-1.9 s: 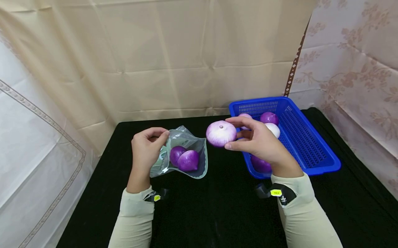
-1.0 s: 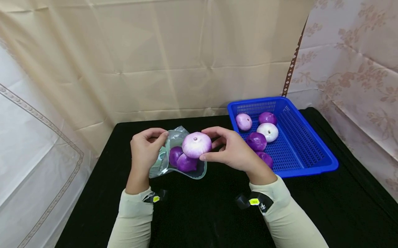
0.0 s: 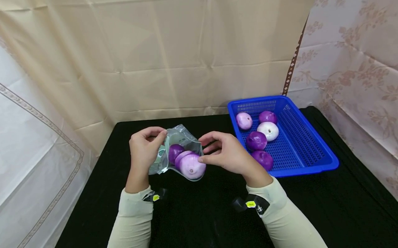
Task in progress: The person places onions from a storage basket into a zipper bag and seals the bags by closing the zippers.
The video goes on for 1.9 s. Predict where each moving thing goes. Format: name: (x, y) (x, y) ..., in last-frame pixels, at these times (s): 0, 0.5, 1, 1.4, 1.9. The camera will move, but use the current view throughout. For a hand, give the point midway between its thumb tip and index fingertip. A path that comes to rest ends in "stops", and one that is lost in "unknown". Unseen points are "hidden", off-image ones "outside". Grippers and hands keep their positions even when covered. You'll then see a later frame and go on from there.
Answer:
right hand: (200, 150) (211, 144) (215, 144) (226, 140) (241, 136)

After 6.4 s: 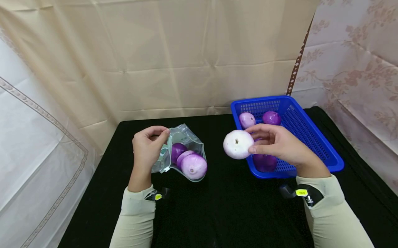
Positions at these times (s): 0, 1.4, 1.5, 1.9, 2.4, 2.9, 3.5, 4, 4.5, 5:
clear zipper bag: (178, 151) (172, 151) stops
white onion: (238, 144) (194, 161) (191, 161) (185, 155) (175, 148) stops
right hand: (249, 140) (201, 161) (199, 161) (194, 159) (196, 156) (200, 154) (210, 152) (220, 147) (233, 134) (248, 120)

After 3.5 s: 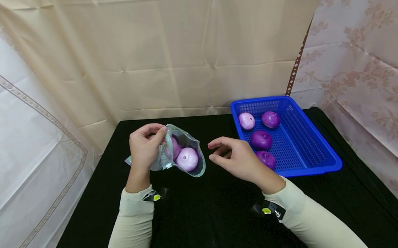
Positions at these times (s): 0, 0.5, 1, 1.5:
right hand: (210, 152) (220, 146) (233, 134) (247, 120)

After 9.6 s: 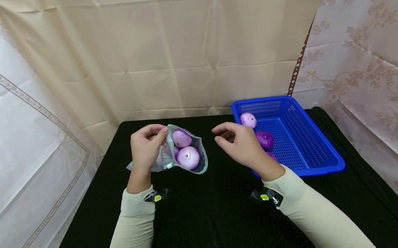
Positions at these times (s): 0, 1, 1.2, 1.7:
right hand: (214, 135) (237, 115) (242, 112) (250, 111)

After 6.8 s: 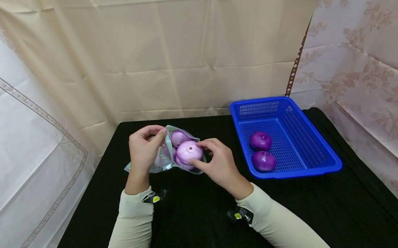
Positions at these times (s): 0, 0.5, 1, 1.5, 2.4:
small pinkish onion: (190, 153) (186, 153) (173, 147) hidden hidden
right hand: (194, 153) (190, 157) (191, 154) (194, 152) (206, 145)

